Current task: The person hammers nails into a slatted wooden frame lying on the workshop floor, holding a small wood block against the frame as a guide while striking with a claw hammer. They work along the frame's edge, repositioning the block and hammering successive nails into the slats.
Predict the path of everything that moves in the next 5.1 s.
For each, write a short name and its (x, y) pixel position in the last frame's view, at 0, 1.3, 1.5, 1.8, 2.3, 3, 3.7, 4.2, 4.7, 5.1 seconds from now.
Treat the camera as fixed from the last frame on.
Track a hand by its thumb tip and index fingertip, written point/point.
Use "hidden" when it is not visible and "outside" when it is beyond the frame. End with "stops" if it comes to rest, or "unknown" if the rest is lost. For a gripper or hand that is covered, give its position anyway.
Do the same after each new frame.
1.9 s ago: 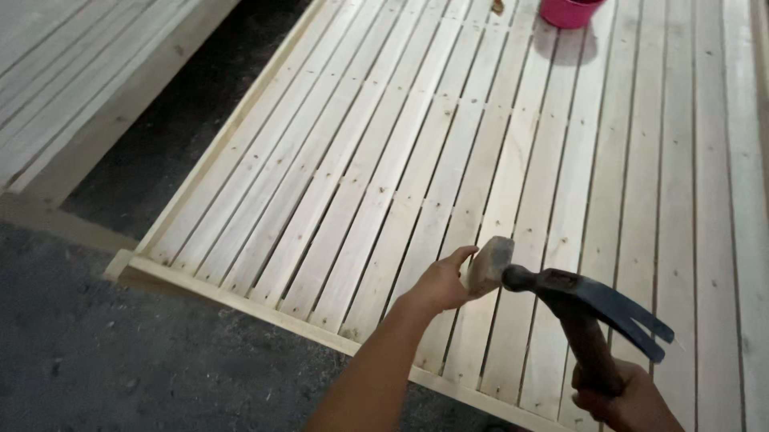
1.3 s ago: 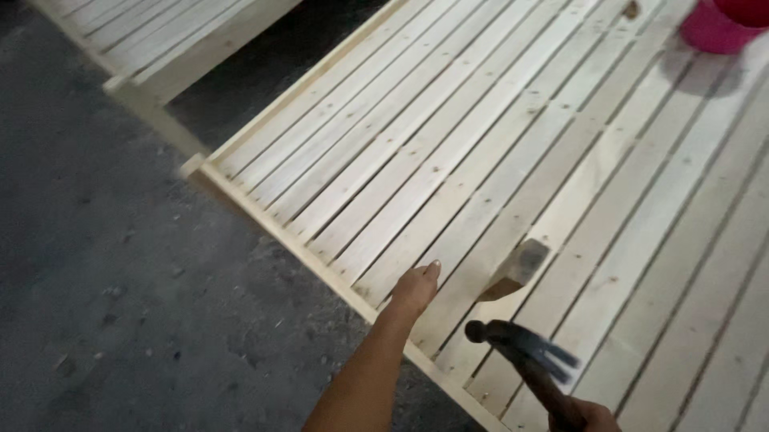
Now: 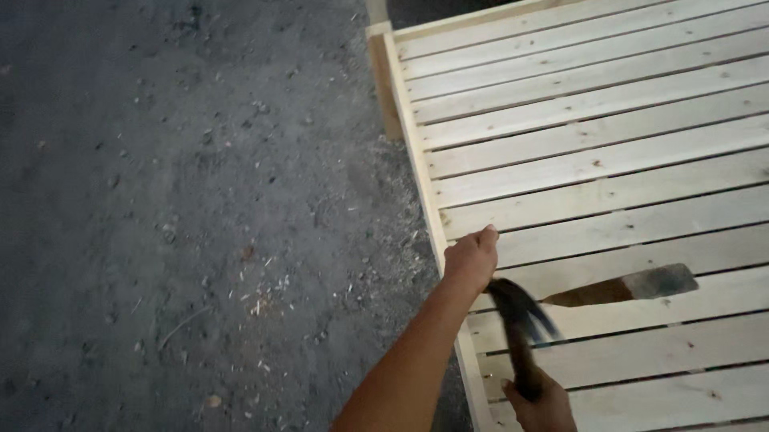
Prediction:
claw hammer with wooden handle: (517, 334) (543, 289) (494, 320) (520, 304) (525, 296) (494, 318) (489, 327) (494, 333) (546, 362) (543, 356)
wedge-shaped wooden block: (627, 287) (627, 287) (627, 287) (627, 287) (627, 287) (627, 287) (627, 287) (627, 287) (606, 257) (571, 257)
left hand: (493, 229)/(492, 246) (435, 255)/(447, 253) (441, 251)/(453, 249) (437, 254)/(449, 252) (425, 254)/(438, 252) (433, 246)/(446, 244) (442, 245)/(454, 245) (474, 248)/(478, 253) (630, 267)/(615, 240) (588, 270)/(579, 241)
right hand: (503, 379)/(515, 375) (529, 350)/(543, 356) (511, 367)/(520, 352) (515, 361)/(529, 351) (508, 355)/(520, 348) (518, 376)/(523, 357) (502, 388)/(508, 378) (508, 390)/(510, 381) (569, 412)/(568, 397) (570, 414)/(574, 399)

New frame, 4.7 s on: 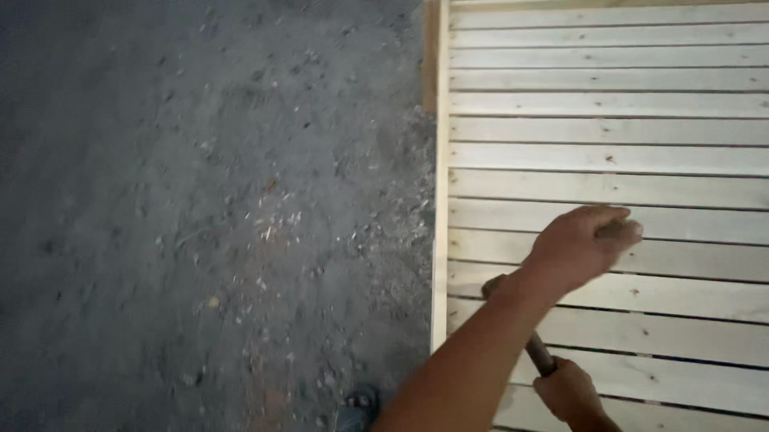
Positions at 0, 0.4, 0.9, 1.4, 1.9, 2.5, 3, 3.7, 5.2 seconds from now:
claw hammer with wooden handle: (530, 336) (528, 331) (525, 323) (529, 323) (529, 328) (532, 353) (533, 356) (530, 357) (513, 350)
wedge-shaped wooden block: (610, 230) (578, 226) (526, 242) (476, 249) (507, 243) (483, 258) (474, 232) (492, 233) (484, 233)
left hand: (629, 232)/(622, 214) (590, 234)/(589, 209) (521, 255)/(517, 221) (452, 257)/(431, 237) (497, 248)/(495, 218) (481, 252)/(474, 224) (475, 230)/(470, 201) (489, 243)/(498, 211) (483, 231)/(485, 203)
right hand: (539, 381)/(542, 371) (540, 384)/(547, 376) (538, 382)/(547, 365) (536, 385)/(548, 362) (526, 387)/(538, 375) (527, 413)/(536, 404) (524, 414)/(530, 407) (524, 413)/(533, 399) (509, 400)/(528, 393)

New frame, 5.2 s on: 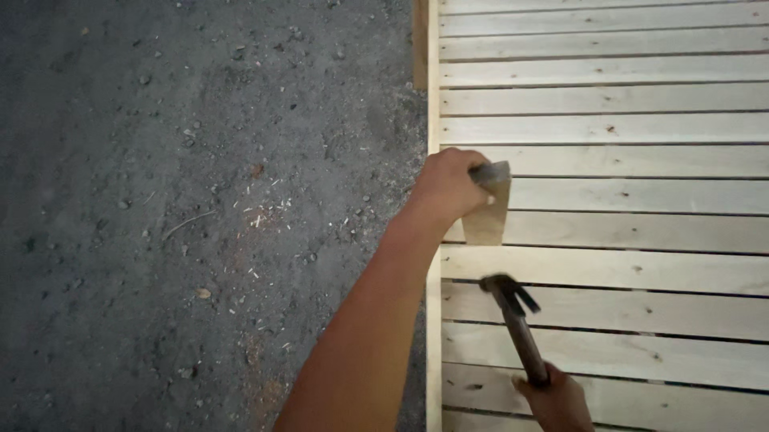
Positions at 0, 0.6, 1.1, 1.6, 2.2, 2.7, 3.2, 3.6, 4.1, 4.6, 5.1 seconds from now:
claw hammer with wooden handle: (518, 326) (495, 297) (605, 227) (568, 237) (569, 300) (482, 286) (483, 297) (475, 302) (479, 297) (476, 291) (484, 304)
left hand: (487, 202)/(489, 171) (493, 199)/(487, 170) (492, 203)/(469, 160) (487, 218)/(457, 149) (490, 212)/(485, 183) (489, 214)/(486, 183) (490, 212)/(484, 179) (489, 211)/(485, 179) (494, 211)/(486, 178) (491, 211)/(486, 179) (484, 218)/(483, 186)
right hand: (514, 377)/(533, 370) (497, 350)/(514, 351) (544, 303)/(559, 317) (527, 307)/(549, 320) (531, 357)/(550, 365) (480, 342)/(497, 338) (486, 347)/(501, 344) (481, 354)/(493, 349) (483, 353)/(496, 344) (481, 348)/(496, 337) (493, 365)/(504, 352)

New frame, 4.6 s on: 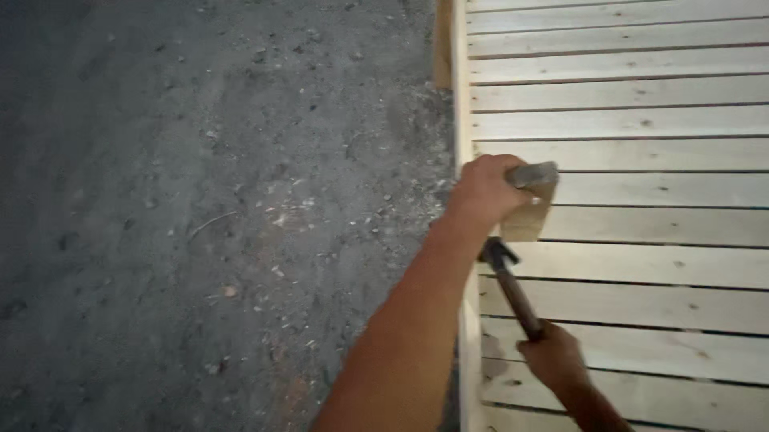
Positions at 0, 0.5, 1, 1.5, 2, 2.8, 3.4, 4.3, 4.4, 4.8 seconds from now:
claw hammer with wooden handle: (509, 287) (516, 300) (548, 303) (532, 328) (569, 307) (569, 349) (567, 346) (617, 314) (625, 310) (604, 327)
wedge-shaped wooden block: (530, 202) (529, 205) (526, 205) (525, 207) (525, 208) (583, 217) (533, 268) (547, 286) (551, 289) (545, 295)
left hand: (535, 203)/(528, 172) (528, 210)/(526, 178) (529, 211)/(523, 179) (529, 213)/(522, 180) (528, 215)/(521, 182) (598, 214)/(589, 173) (544, 256)/(535, 225) (554, 307)/(552, 283) (555, 313)/(554, 286) (551, 320)/(549, 295)
right hand: (517, 343)/(531, 332) (528, 360)/(538, 348) (540, 364)/(555, 357) (538, 380)/(547, 376) (540, 365)/(555, 376) (552, 405)/(560, 409) (557, 404)/(567, 406) (595, 390)/(619, 402) (601, 395)/(624, 404) (590, 402)/(610, 396)

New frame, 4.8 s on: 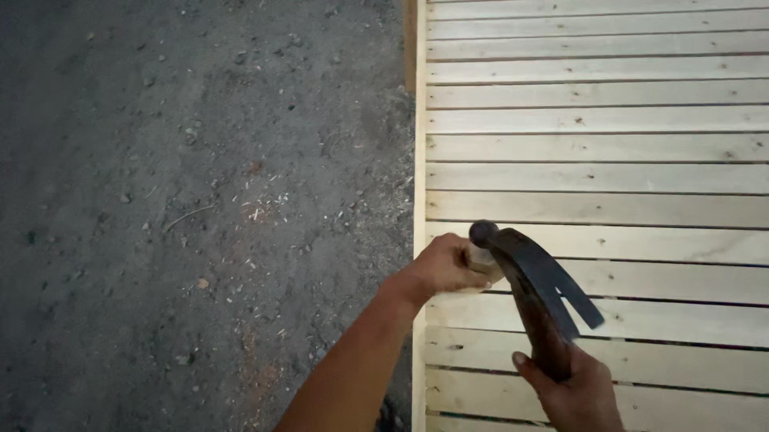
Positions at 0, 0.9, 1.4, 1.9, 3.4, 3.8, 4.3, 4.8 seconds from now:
claw hammer with wooden handle: (532, 294) (560, 285) (546, 333) (482, 366) (453, 311) (453, 311) (455, 315) (450, 337)
wedge-shaped wooden block: (482, 265) (487, 270) (493, 265) (502, 251) (524, 263) (526, 263) (532, 266) (516, 261)
left hand: (486, 286)/(486, 266) (483, 294)/(490, 268) (487, 298)/(495, 274) (505, 264)/(507, 242) (512, 285)/(517, 260) (514, 284)/(516, 257) (514, 286)/(518, 269) (502, 288)/(507, 268)
right hand: (519, 357)/(537, 353) (526, 346)/(541, 349) (523, 375)/(539, 378) (489, 392)/(506, 388) (432, 334)/(442, 348) (434, 335)/(441, 353) (437, 339)/(443, 354) (437, 372)/(456, 379)

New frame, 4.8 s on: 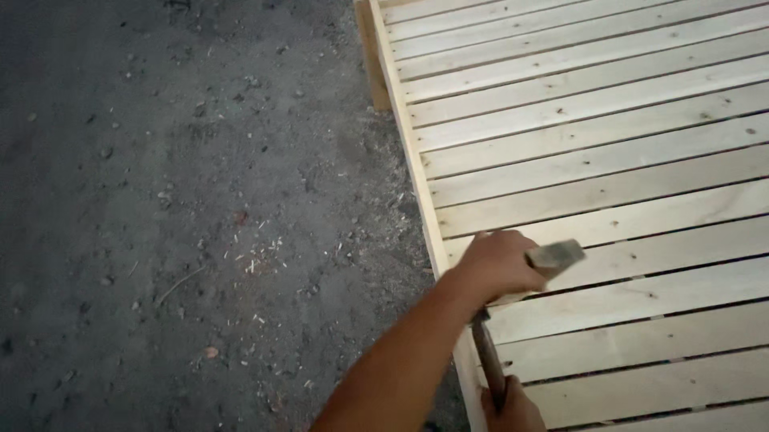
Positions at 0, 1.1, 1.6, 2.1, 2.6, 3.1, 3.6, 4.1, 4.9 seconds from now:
claw hammer with wooden handle: (485, 348) (511, 335) (526, 341) (528, 332) (534, 293) (521, 305) (515, 305) (507, 306) (566, 340)
wedge-shaped wooden block: (547, 263) (544, 261) (479, 273) (515, 196) (469, 207) (469, 202) (475, 201) (463, 207) (511, 278)
left hand: (541, 294)/(537, 271) (551, 288)/(547, 266) (492, 283)/(486, 257) (528, 225)/(518, 192) (478, 216)/(455, 194) (481, 212)/(459, 188) (485, 215)/(464, 192) (475, 215)/(456, 195) (518, 286)/(505, 259)
right hand: (483, 388)/(502, 390) (551, 358)/(555, 351) (591, 345)/(584, 340) (549, 380)/(562, 371) (516, 351)/(533, 344) (512, 355)/(532, 345) (507, 352)/(526, 347) (505, 354)/(522, 352) (575, 388)/(592, 376)

